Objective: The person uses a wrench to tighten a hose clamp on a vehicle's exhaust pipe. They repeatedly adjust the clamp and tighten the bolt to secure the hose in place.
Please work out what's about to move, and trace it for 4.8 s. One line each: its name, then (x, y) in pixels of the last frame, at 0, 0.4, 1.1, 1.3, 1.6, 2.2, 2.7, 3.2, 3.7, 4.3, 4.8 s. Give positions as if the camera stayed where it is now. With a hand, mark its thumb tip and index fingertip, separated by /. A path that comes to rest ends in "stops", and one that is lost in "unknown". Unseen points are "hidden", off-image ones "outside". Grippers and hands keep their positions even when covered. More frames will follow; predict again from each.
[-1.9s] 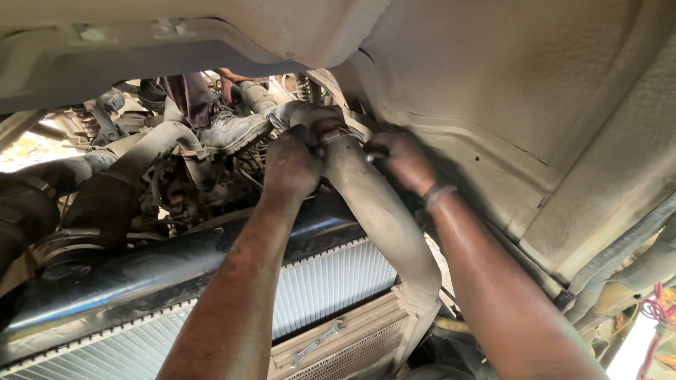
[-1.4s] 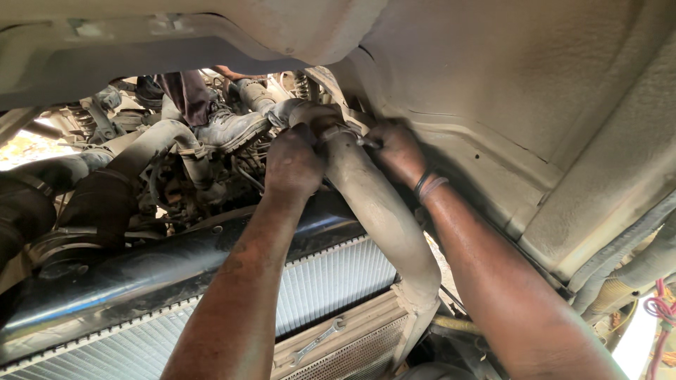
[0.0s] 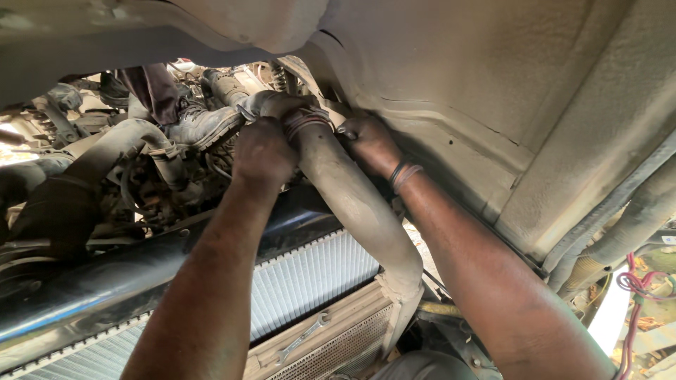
long offset ring wrench: (346, 132) (342, 132) (343, 125) (354, 119) (346, 126) (339, 117) (341, 131) (347, 129) (349, 129) (356, 135) (352, 130)
metal hose clamp: (307, 119) (311, 120) (312, 118) (308, 120) (303, 122) (297, 125) (301, 126) (281, 133) (283, 130) (276, 134) (276, 134)
left hand: (286, 139)/(295, 112) (285, 144)/(289, 116) (288, 160)/(277, 155) (298, 171)/(284, 162) (281, 157)/(280, 162) (282, 158)/(279, 157) (289, 158)/(286, 159) (271, 162)/(271, 150) (279, 163)/(271, 146) (284, 148)/(262, 142) (422, 293)/(439, 266)
right hand: (350, 139)/(343, 133) (348, 139)/(344, 137) (345, 138)/(346, 134) (343, 136)/(340, 129) (343, 135)/(341, 126) (336, 138)/(336, 133) (321, 128)/(314, 132) (327, 157)/(322, 145) (338, 148)/(340, 136) (349, 142)/(345, 153) (348, 137)/(345, 125)

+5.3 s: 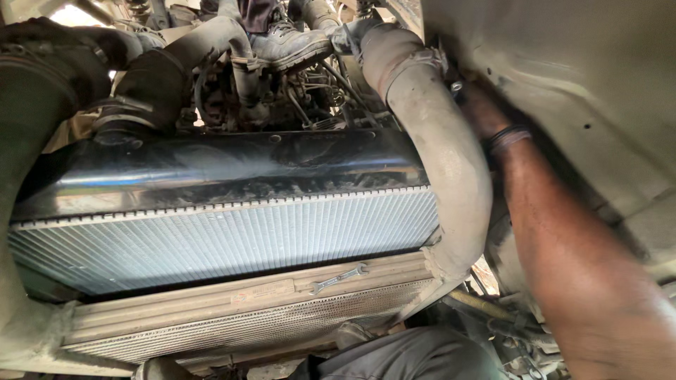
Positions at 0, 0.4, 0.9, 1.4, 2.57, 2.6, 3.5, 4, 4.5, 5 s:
long offset ring wrench: (456, 89) (456, 85) (459, 88) (461, 84) (455, 59) (454, 58) (456, 68) (452, 90) (444, 88) (528, 83)
metal hose clamp: (418, 58) (418, 58) (418, 58) (418, 58) (427, 62) (426, 61) (420, 60) (426, 63) (430, 65) (447, 59)
left hand: (570, 306)/(588, 287) (585, 310)/(596, 292) (568, 287)/(567, 272) (576, 275)/(566, 262) (385, 109)/(380, 79) (384, 107)/(379, 81) (380, 102)/(375, 87) (374, 107)/(376, 78) (377, 111)/(376, 75) (401, 101)/(407, 60)
right hand: (455, 99)/(453, 79) (449, 103)/(443, 89) (445, 107)/(437, 89) (446, 106)/(440, 87) (437, 61)/(450, 68) (436, 60)/(449, 68) (434, 68)/(451, 71) (460, 92)/(446, 71) (443, 97)/(440, 87) (512, 52)/(484, 63)

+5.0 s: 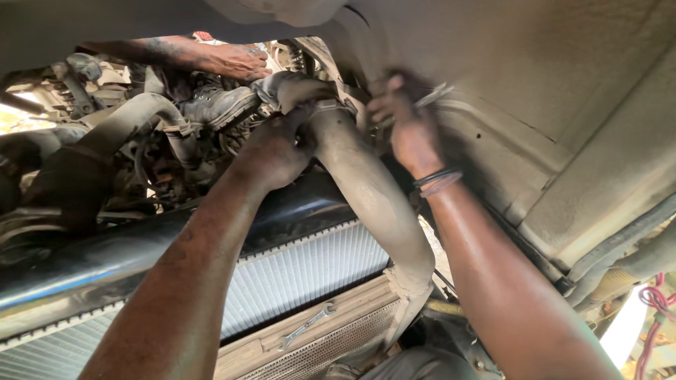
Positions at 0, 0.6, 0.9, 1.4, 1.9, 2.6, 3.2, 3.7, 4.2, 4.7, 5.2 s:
long offset ring wrench: (417, 104) (364, 95) (357, 99) (327, 137) (347, 85) (339, 198) (336, 233) (304, 186) (287, 87) (283, 87) (275, 93)
metal hose clamp: (327, 107) (329, 107) (329, 107) hidden hidden (347, 128) (328, 147) (328, 149) (328, 152) (331, 153) (335, 147)
left hand: (313, 142)/(311, 104) (315, 141)/(310, 110) (311, 140)/(304, 112) (313, 145)/(307, 119) (306, 137)/(306, 109) (335, 171)/(332, 153) (350, 208)/(338, 200) (313, 144)/(314, 159) (295, 68)/(296, 78) (279, 37)/(288, 61) (292, 96)/(281, 93)
right hand: (396, 81)/(378, 94) (329, 89)/(336, 99) (323, 93)/(331, 103) (303, 142)/(301, 124) (308, 95)/(319, 100) (340, 134)/(326, 125) (329, 149)/(324, 141) (327, 151)/(327, 150) (323, 152)/(318, 142) (323, 152)/(317, 142) (326, 146)/(325, 138)

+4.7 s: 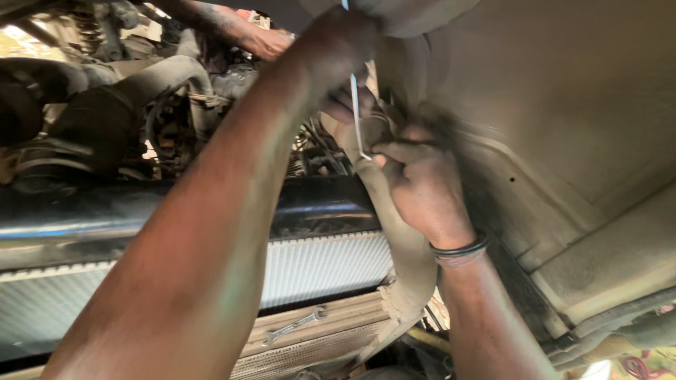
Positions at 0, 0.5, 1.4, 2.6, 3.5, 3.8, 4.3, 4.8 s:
long offset ring wrench: (354, 84) (350, 89) (364, 225) (335, 89) (332, 85) (325, 91) (333, 83) (333, 81)
metal hose clamp: (370, 159) (373, 158) (368, 161) (373, 156) (369, 161) (370, 162) (385, 153) (390, 152)
left hand: (367, 35)/(366, 60) (367, 96)/(355, 90) (372, 259)/(367, 243) (343, 41)/(342, 75) (346, 41)/(353, 84) (342, 69)/(351, 101) (342, 44)/(347, 75) (349, 37)/(351, 63)
right hand: (380, 159)/(376, 148) (384, 153)/(383, 145) (381, 155)/(381, 147) (382, 159)/(382, 145) (380, 158)/(380, 150) (379, 161)/(380, 149) (414, 149)/(406, 135) (413, 157)/(408, 144)

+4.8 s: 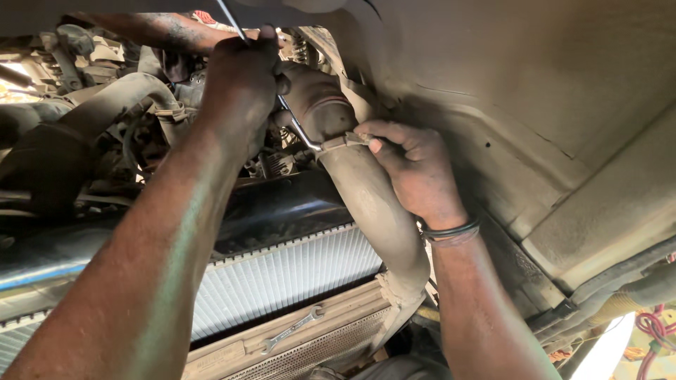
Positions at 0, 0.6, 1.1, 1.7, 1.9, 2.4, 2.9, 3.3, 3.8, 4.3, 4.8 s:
long offset ring wrench: (266, 76) (272, 72) (240, 103) (246, 97) (252, 95) (287, 105) (294, 111) (295, 105) (243, 140) (245, 207) (289, 240)
metal hose clamp: (343, 140) (341, 140) (335, 146) (326, 152) stops
left hand: (270, 25)/(281, 53) (282, 34)/(287, 52) (236, 69)/(255, 101) (190, 50)/(252, 88) (203, 44)/(259, 92) (261, 45)/(288, 89) (296, 84)/(301, 83) (305, 93)/(304, 102) (263, 140)/(271, 148) (255, 185)/(277, 177) (291, 239)/(307, 204)
right hand: (369, 142)/(361, 129) (369, 143)/(359, 128) (353, 151)/(335, 130) (323, 174)/(321, 147) (321, 171)/(319, 151) (331, 177)/(320, 148) (327, 176)/(320, 148) (325, 173)/(318, 146) (329, 172)/(319, 153) (328, 171)/(318, 153) (326, 169)/(322, 149)

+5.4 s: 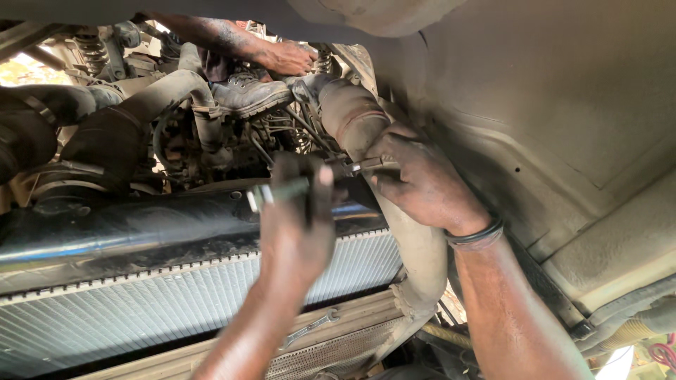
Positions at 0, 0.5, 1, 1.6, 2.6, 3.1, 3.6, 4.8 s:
long offset ring wrench: (302, 185) (311, 104) (309, 107) (303, 197) (300, 118) (362, 239) (317, 95) (307, 103)
left hand: (325, 171)/(321, 175) (325, 83)/(319, 88) (323, 93)/(329, 103) (324, 196)/(331, 190) (315, 111)/(330, 131) (384, 260)/(366, 254) (329, 56)/(334, 80) (332, 73)/(335, 97)

